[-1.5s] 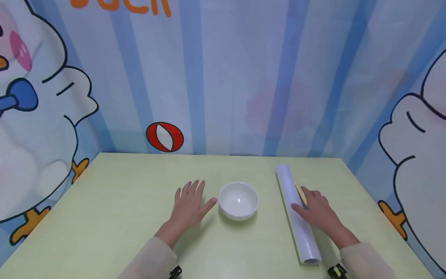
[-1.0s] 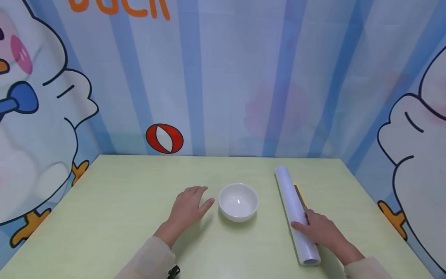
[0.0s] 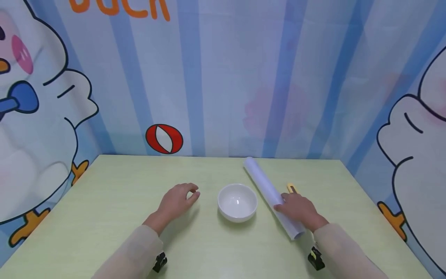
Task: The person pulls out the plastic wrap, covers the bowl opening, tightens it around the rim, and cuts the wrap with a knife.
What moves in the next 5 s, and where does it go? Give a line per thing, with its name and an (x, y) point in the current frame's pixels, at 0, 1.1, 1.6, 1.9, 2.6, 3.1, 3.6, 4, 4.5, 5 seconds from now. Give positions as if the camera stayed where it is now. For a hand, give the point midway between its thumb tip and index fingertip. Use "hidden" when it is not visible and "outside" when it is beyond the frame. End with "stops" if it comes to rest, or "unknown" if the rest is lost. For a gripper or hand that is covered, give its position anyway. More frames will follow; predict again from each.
roll of plastic wrap: (272, 196) (242, 184) (238, 184) stops
left hand: (201, 188) (216, 174) (211, 178) (210, 178) (200, 178) (198, 180) (198, 181) (199, 182) (199, 183) (202, 170)
right hand: (273, 198) (257, 184) stops

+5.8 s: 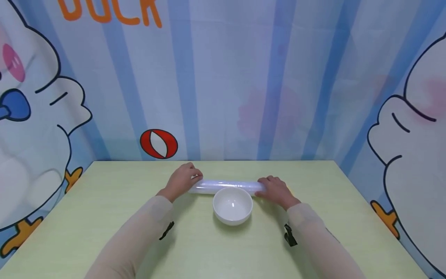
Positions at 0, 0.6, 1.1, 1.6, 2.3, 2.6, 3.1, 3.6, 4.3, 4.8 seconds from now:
left hand: (203, 176) (205, 170) (205, 168) (204, 168) (205, 168) (204, 167) (203, 166) (203, 164) stops
right hand: (254, 183) (252, 184) (244, 179) (243, 178) (252, 181) (255, 178) (255, 176) (256, 172) (263, 178) (264, 174)

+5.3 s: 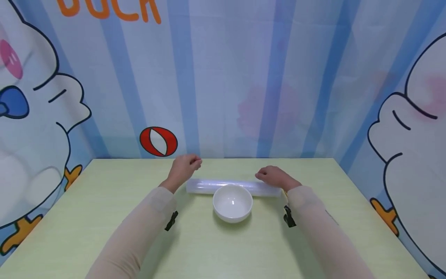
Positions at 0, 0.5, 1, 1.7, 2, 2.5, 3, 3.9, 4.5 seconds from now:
left hand: (203, 161) (203, 161) (203, 160) (201, 156) (201, 154) (200, 152) (198, 148) (199, 140) (198, 133)
right hand: (253, 173) (253, 172) (254, 170) (253, 166) (254, 163) (253, 160) (253, 155) (256, 149) (256, 144)

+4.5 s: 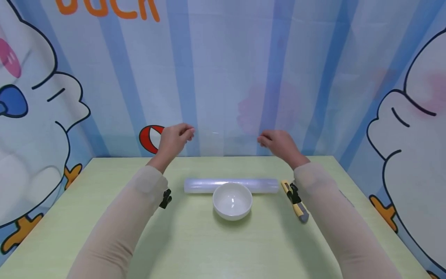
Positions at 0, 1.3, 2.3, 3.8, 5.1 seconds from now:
left hand: (197, 132) (192, 162) (191, 208) (198, 220) (213, 205)
right hand: (256, 142) (260, 168) (263, 200) (255, 215) (249, 208)

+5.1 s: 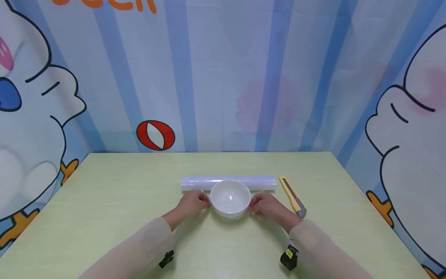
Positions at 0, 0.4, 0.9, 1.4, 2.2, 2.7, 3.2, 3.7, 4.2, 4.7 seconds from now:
left hand: (211, 200) (213, 197) (215, 196) (214, 199) (226, 201) (220, 203) (220, 204) (214, 198) (222, 196) (224, 194)
right hand: (247, 203) (247, 199) (245, 199) (245, 201) (240, 203) (240, 203) (240, 201) (244, 203) (268, 177) (261, 180)

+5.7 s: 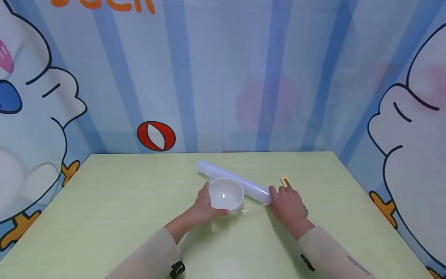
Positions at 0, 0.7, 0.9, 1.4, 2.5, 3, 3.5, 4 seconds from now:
roll of plastic wrap: (239, 184) (245, 185) (246, 187) (248, 192) (255, 198) (253, 201) (251, 203) (251, 204)
right hand: (268, 194) (268, 204) (267, 205) (264, 211) (262, 192) (255, 197) stops

